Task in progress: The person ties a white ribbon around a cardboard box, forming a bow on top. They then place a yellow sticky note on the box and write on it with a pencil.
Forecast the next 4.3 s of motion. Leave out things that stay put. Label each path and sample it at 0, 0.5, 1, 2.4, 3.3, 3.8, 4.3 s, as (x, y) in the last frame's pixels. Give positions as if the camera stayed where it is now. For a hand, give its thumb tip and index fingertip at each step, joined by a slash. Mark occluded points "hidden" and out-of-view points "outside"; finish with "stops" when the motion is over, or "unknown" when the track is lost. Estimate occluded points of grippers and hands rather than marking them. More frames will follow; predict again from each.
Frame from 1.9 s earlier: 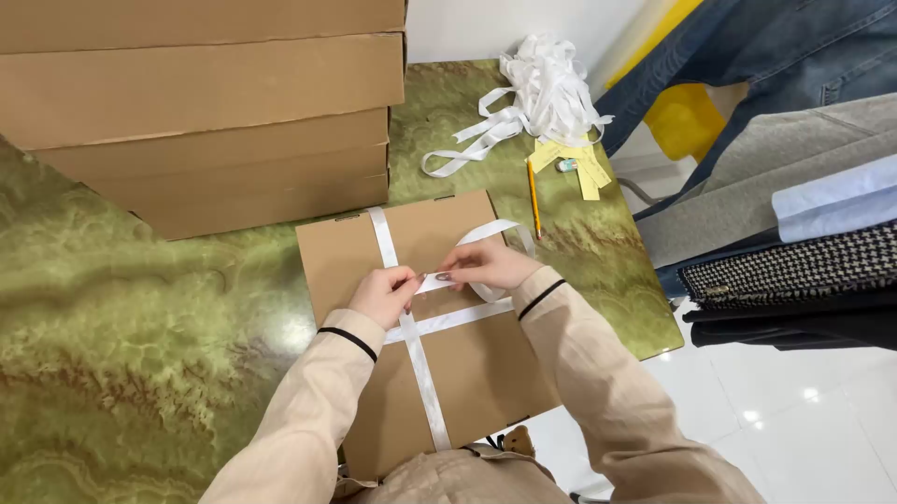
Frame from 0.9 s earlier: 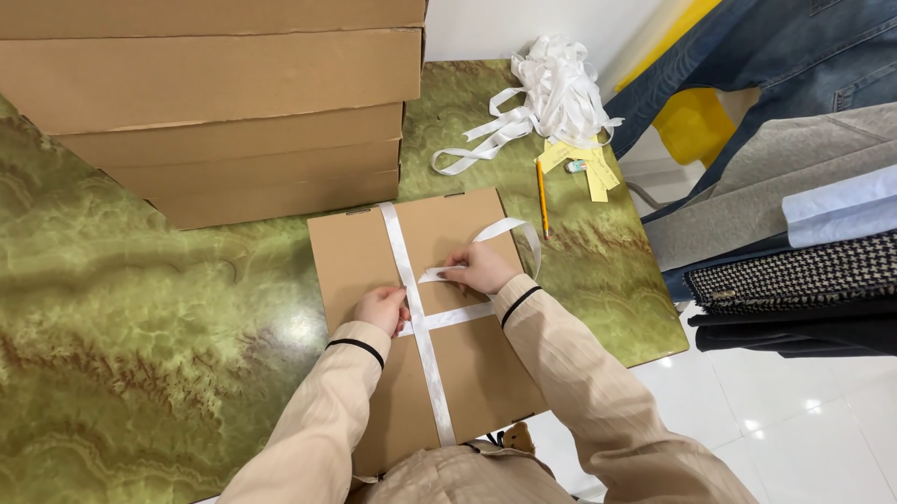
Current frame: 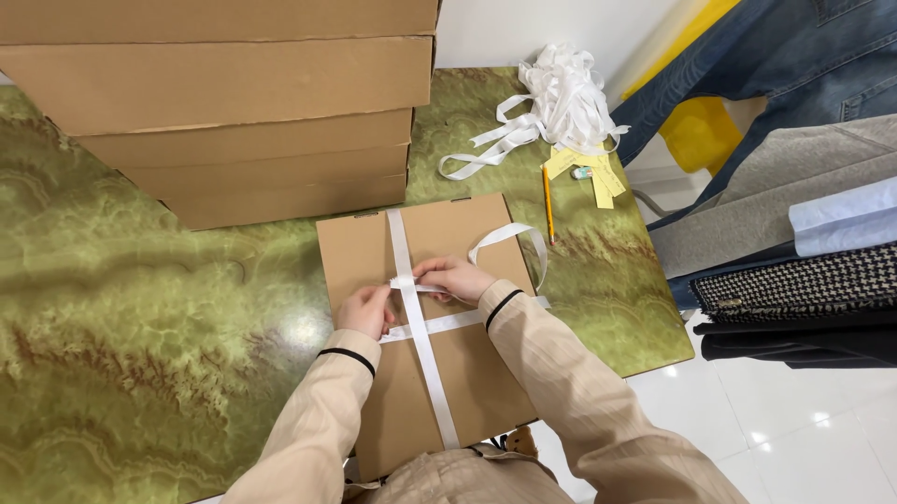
left hand: (390, 289)/(394, 298) (377, 287)/(378, 288) (278, 277)/(277, 280) (327, 286)/(305, 268) (317, 299)/(310, 311) (318, 300)/(310, 315) (325, 309)/(317, 320)
right hand: (420, 281)/(411, 279) (415, 284)/(403, 278) (434, 279)/(423, 268) (449, 273)/(446, 272) (483, 281)/(496, 253) (562, 301)/(555, 321) (543, 291)/(546, 292)

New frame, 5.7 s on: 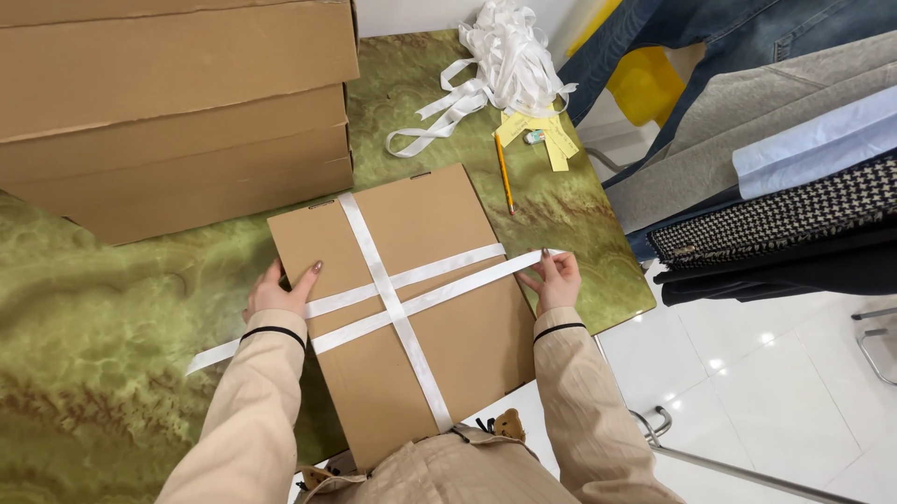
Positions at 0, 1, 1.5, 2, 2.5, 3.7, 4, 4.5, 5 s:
white satin ribbon: (394, 305) (396, 306) (397, 304) (397, 304) (399, 303) (365, 306) (378, 301) (386, 298) (395, 293)
left hand: (323, 264)/(283, 260) (324, 265)/(286, 257) (319, 269)/(289, 286) (296, 321)/(288, 334) (289, 319)/(281, 333) (309, 331)/(308, 326) (325, 324)/(323, 289) (352, 260)/(367, 234) (365, 270)/(363, 255)
right hand: (545, 248)/(549, 259) (566, 247)/(570, 256) (562, 248)/(567, 258) (557, 249)/(562, 259) (557, 255)/(561, 264) (250, 274)/(255, 263) (369, 286)/(342, 255) (377, 262)/(374, 267) (393, 255)/(384, 271)

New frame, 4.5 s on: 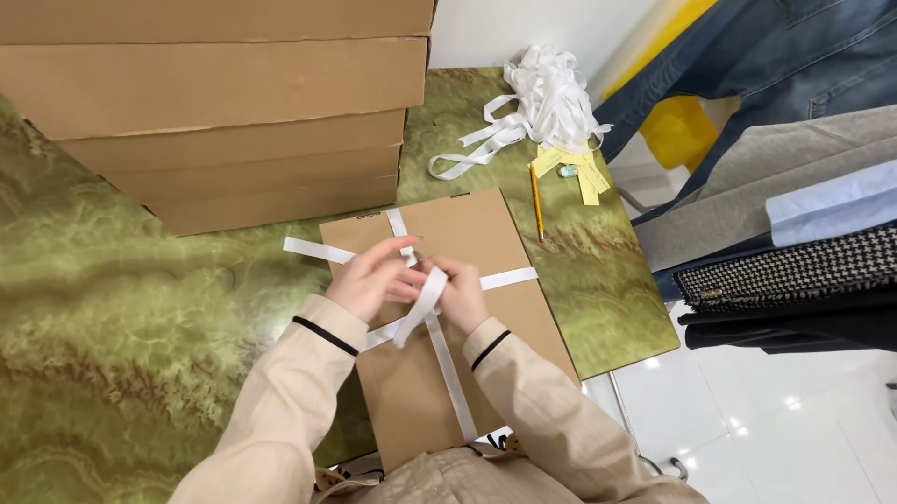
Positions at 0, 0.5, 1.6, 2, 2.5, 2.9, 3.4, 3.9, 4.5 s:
left hand: (405, 264)/(419, 243) (404, 279)/(403, 265) (409, 289)/(399, 300) (419, 265)/(419, 274) (425, 249)/(423, 284) (443, 285)/(438, 294) (427, 270)/(420, 287) (421, 269)/(415, 287) (425, 284)/(418, 299)
right hand: (420, 271)/(417, 275) (441, 264)/(430, 278) (445, 252)/(427, 270) (433, 262)/(417, 284) (425, 227)/(411, 259) (427, 202)/(416, 230) (435, 234)/(438, 238) (435, 303)/(428, 271) (425, 292)/(422, 295)

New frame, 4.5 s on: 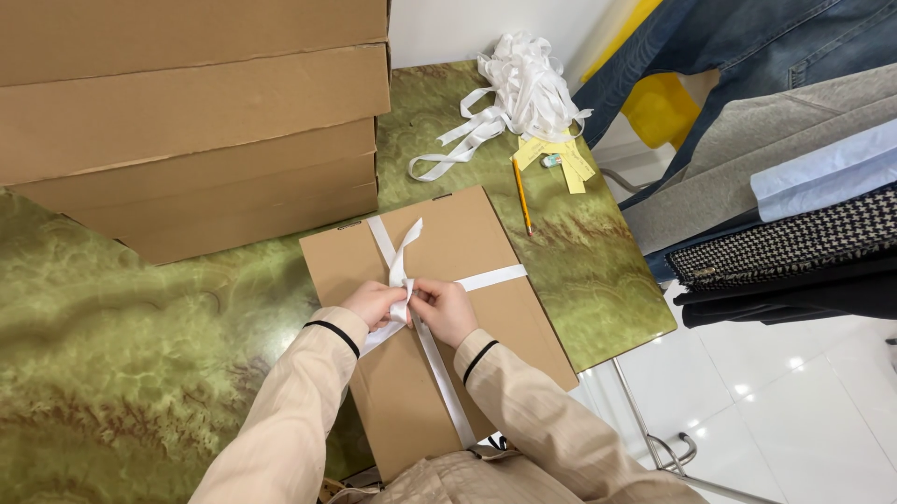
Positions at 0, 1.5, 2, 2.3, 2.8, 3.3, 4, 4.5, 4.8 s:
white satin ribbon: (406, 302) (424, 307) stops
left hand: (412, 292)/(406, 308) (361, 301)/(356, 300) (341, 302)/(334, 306) (350, 290)/(341, 295) (366, 290)/(359, 290) (363, 294)/(353, 295) (397, 316)/(400, 282) (419, 296)/(416, 301) (418, 297)/(408, 301)
right hand: (412, 300)/(410, 304) (524, 309)/(529, 312) (534, 318)/(539, 322) (530, 292)/(532, 284) (397, 314)/(392, 292) (395, 290)/(385, 285) (396, 290)/(394, 283) (429, 287)/(423, 275) (466, 328)/(468, 310)

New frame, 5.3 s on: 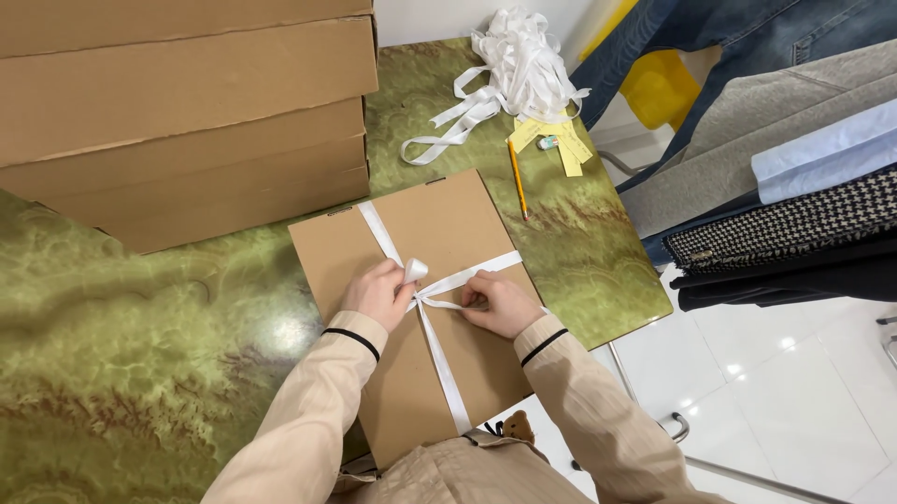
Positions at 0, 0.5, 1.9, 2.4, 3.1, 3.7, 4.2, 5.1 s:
left hand: (414, 287)/(394, 297) (421, 288)/(420, 305) (411, 262)/(431, 263) (397, 266)/(415, 276) (426, 263)/(445, 264) (405, 282)/(406, 276) (412, 287)/(400, 288) (409, 296)/(415, 283)
right hand: (464, 317)/(468, 305) (464, 305)/(462, 302) (419, 283)/(413, 280) (429, 269)/(423, 277) (422, 281)/(417, 286) (419, 290)/(422, 269) (427, 268)/(421, 273) (424, 281)/(422, 287)

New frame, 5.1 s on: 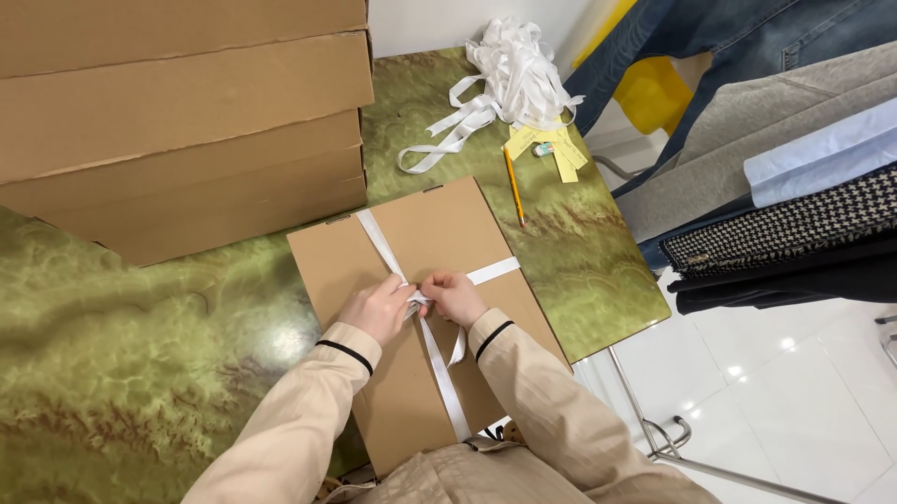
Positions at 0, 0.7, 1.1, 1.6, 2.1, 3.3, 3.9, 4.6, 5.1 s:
flat brown cardboard box: (422, 318) (422, 318) (422, 318) (422, 318) (422, 318) (427, 325) (420, 334) (376, 356) (389, 333)
white satin ribbon: (419, 300) (422, 302) (419, 300) (415, 301) (419, 304) (410, 306) (404, 306) (374, 319) (396, 296)
left hand: (407, 304)/(412, 291) (415, 309)/(413, 316) (413, 297)/(413, 308) (407, 285)/(412, 304) (379, 288)/(381, 306) (337, 342)/(312, 339) (330, 275)/(301, 275) (291, 421)/(248, 436) (273, 333)/(236, 341)
right hand: (421, 288)/(419, 294) (415, 267)/(413, 263) (430, 281)/(438, 279) (424, 305)/(428, 312) (464, 310)/(467, 317) (506, 313)/(518, 316) (494, 380)/(498, 367) (458, 271)/(471, 248) (489, 301)/(508, 286)

